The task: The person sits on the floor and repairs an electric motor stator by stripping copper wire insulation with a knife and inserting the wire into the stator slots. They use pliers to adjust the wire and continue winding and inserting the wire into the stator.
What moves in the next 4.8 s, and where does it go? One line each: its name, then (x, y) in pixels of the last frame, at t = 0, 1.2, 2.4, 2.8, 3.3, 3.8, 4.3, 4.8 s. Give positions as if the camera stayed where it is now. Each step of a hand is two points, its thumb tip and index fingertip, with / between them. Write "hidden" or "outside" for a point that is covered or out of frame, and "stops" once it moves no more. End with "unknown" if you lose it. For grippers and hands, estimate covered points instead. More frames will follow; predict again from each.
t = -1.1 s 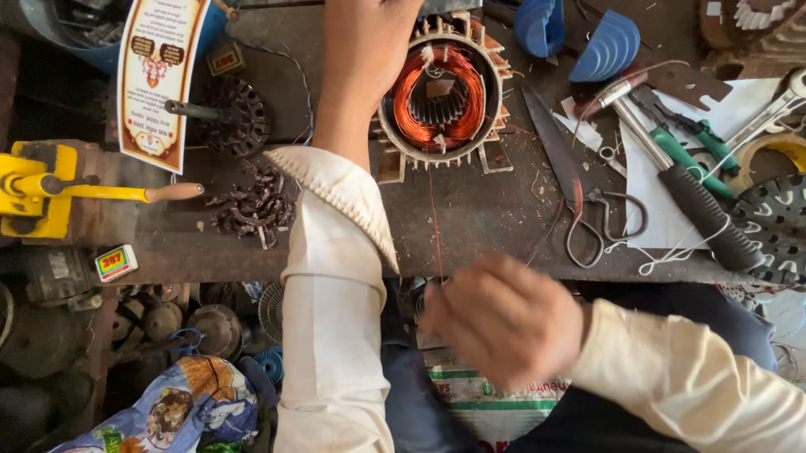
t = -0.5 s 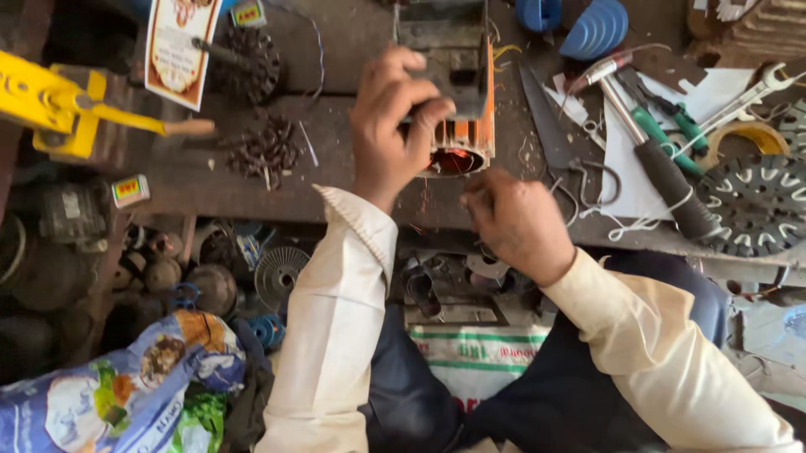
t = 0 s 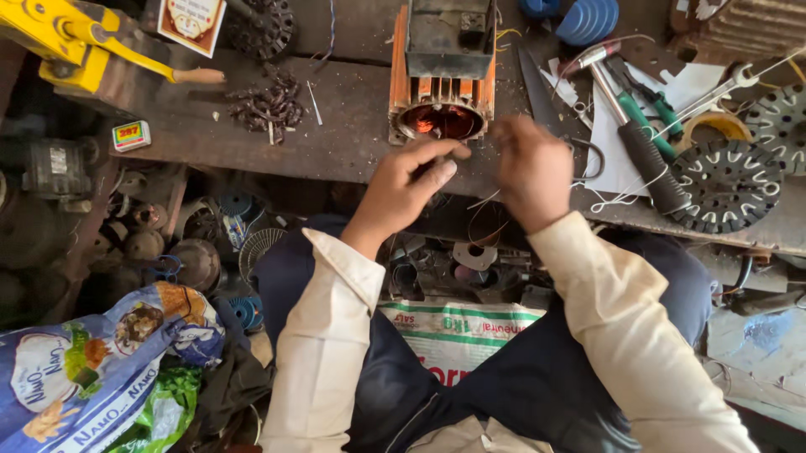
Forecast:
thin copper wire: (479, 142) (446, 130) (445, 110) (463, 123) (467, 136) (470, 134) (461, 127) (456, 128)
left hand: (456, 166)/(463, 157) (452, 134)/(466, 139) (444, 114)/(439, 98) (441, 152)/(460, 117) (458, 150)/(459, 133) (454, 152)/(466, 131) (452, 141)/(452, 125) (456, 163)/(456, 131)
right hand: (488, 147)/(484, 143) (474, 172)/(467, 160) (418, 195)/(419, 186) (471, 141)/(473, 119) (473, 135)/(479, 121) (473, 141)/(465, 125) (460, 138)/(466, 111) (464, 142)/(468, 119)

